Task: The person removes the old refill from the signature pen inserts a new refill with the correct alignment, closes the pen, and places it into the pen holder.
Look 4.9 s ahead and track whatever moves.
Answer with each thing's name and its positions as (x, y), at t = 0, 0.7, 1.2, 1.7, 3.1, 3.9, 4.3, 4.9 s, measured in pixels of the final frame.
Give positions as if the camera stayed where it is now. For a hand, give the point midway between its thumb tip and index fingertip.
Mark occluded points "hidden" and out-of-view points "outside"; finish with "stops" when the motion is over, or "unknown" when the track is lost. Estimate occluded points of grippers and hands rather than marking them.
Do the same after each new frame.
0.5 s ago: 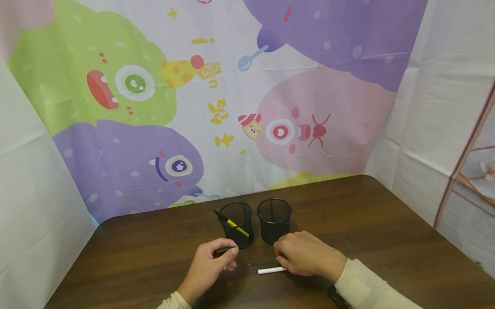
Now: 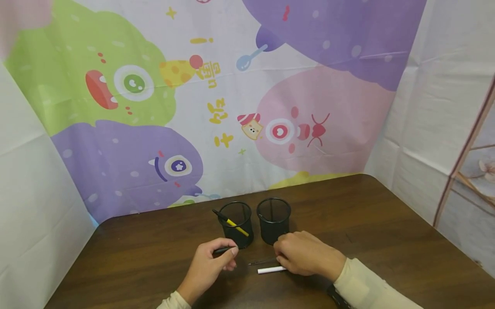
right hand: (276, 254) (275, 254) (271, 249) (271, 244) (262, 219) (263, 219) (263, 221) (263, 224)

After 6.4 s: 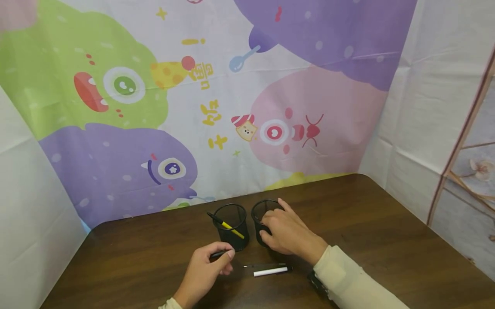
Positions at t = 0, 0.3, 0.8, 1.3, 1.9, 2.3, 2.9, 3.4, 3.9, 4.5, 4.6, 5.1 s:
thin pen refill: hidden hidden hidden hidden hidden hidden hidden (261, 198) (257, 200) (253, 210) (254, 210) (250, 218)
right hand: (259, 226) (259, 225) (259, 225) (257, 225) (252, 217) (253, 213) (257, 205) (257, 203) (257, 206) (257, 210) (256, 211) (253, 217)

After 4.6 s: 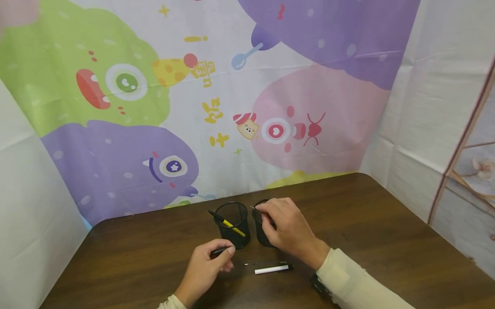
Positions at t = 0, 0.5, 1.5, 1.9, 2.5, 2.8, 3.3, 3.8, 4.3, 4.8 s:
thin pen refill: (255, 209) (252, 216) (251, 231) (252, 234) (250, 238) (251, 239) (252, 242) (250, 246) (248, 250) (248, 250)
right hand: (258, 209) (254, 215) (253, 228) (254, 231) (253, 235) (254, 236) (254, 239) (253, 243) (252, 247) (251, 247)

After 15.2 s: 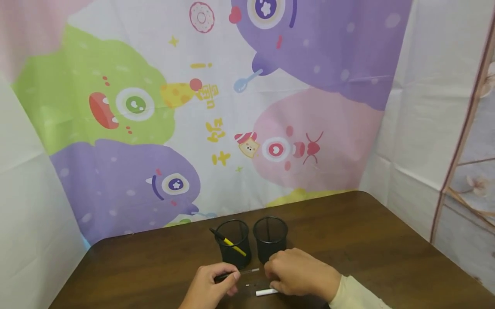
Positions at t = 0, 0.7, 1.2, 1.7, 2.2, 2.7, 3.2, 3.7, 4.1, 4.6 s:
white pen barrel: (268, 292) (265, 291) (263, 287) (268, 282) (267, 286) (267, 282) (267, 276) (266, 268) (266, 265) (264, 262)
right hand: (270, 279) (270, 283) (269, 284) (272, 281) (273, 282) (274, 279) (274, 274) (273, 268) (271, 265) (270, 262)

